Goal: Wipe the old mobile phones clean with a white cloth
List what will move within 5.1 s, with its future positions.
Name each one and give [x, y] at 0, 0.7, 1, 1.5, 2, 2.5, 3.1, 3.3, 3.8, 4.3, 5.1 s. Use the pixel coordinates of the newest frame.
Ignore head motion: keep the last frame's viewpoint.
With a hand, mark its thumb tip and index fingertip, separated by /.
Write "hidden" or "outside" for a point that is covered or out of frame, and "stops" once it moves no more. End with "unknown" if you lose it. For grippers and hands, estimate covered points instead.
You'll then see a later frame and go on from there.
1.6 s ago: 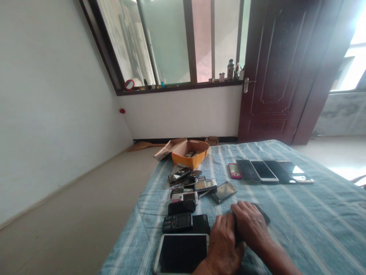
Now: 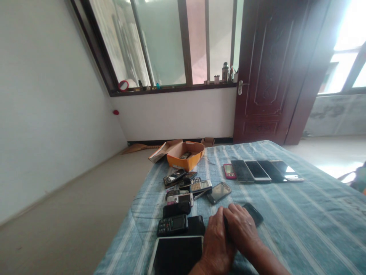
small white cloth: hidden [248, 213] [240, 219] [244, 212] [233, 217] [245, 209] [235, 205] [239, 203] [246, 198] hidden hidden
black smartphone: [245, 217] [239, 222] [241, 219] [239, 221] [243, 216] [239, 221] [236, 221] [237, 220] [239, 219] stops
left hand: [234, 236]/[224, 209] [235, 244]/[232, 217] [238, 240]/[231, 216] [237, 239]/[231, 214] [237, 237]/[232, 216] [237, 237]/[232, 214] [237, 237]/[234, 218] [232, 239]/[233, 217] [232, 239]/[232, 216] [234, 235]/[230, 209] [233, 234]/[224, 205]
right hand: [228, 215]/[224, 221] [251, 217]/[248, 218] [244, 224]/[239, 225] [247, 216]/[243, 216] [235, 228]/[229, 227] [247, 214]/[242, 214] [238, 214]/[233, 215] [241, 205]/[234, 207] [252, 205]/[244, 205] [233, 215]/[230, 219] [231, 216]/[226, 217]

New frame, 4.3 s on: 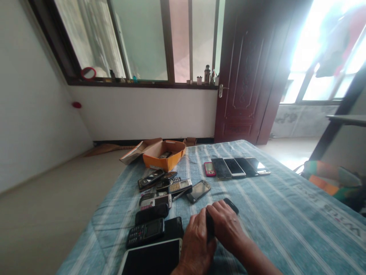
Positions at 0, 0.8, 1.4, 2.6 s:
right hand: [212, 214]/[209, 219] [210, 216]/[205, 217] [221, 211]/[217, 213] [228, 216]/[224, 219]

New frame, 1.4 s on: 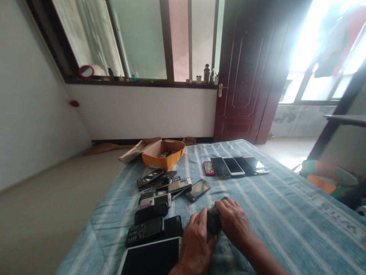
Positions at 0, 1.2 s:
right hand: [220, 210]/[216, 212] [227, 215]/[223, 218]

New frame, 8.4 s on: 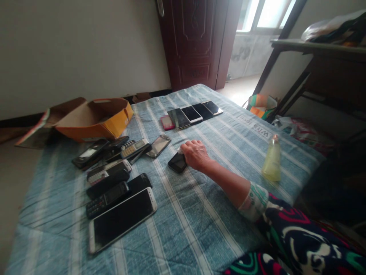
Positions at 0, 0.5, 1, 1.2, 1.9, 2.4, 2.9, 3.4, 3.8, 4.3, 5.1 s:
small white cloth: [181, 150] [180, 158] [173, 167] [185, 154] [184, 150] [181, 151] [181, 156] [181, 162] [187, 155] [176, 167] [177, 158]
right hand: [185, 152]/[184, 154] [185, 159]/[184, 161] [179, 169]/[178, 171] [188, 155]/[187, 158] [189, 152]/[187, 154] [184, 151]/[183, 154] [173, 166]/[173, 169] [185, 165]/[183, 167] [190, 158]/[188, 159] [180, 169]/[180, 172] [180, 161]/[177, 162]

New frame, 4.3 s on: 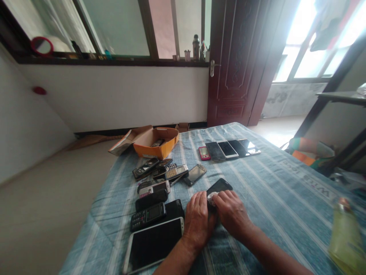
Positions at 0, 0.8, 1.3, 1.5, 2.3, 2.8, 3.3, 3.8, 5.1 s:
small white cloth: [212, 198] [213, 188] [208, 185] [218, 178] [212, 182] [208, 186] [215, 181] [217, 179] [225, 182]
right hand: [216, 202]/[215, 206] [216, 193]/[212, 193] [212, 187]/[208, 188] [222, 181]/[217, 181] [216, 185]/[212, 185] [211, 190]/[208, 191] [217, 184]/[213, 184] [219, 181]/[215, 179] [228, 184]/[225, 186]

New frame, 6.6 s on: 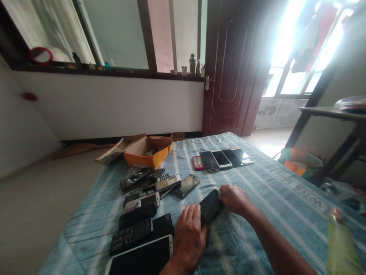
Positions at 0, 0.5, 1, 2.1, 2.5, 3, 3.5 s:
small white cloth: [221, 194] [219, 197] hidden [210, 204] [215, 205] [214, 207] [204, 221]
left hand: [200, 225]/[200, 206] [201, 224]/[199, 206] [203, 223]/[200, 207] [208, 227]/[199, 207] [203, 228]/[200, 207] stops
right hand: [225, 197]/[222, 198] [223, 198]/[222, 201] [212, 217]/[209, 217] [217, 207]/[217, 213] [225, 205]/[220, 216] [219, 210]/[221, 217] [207, 231]/[213, 234]

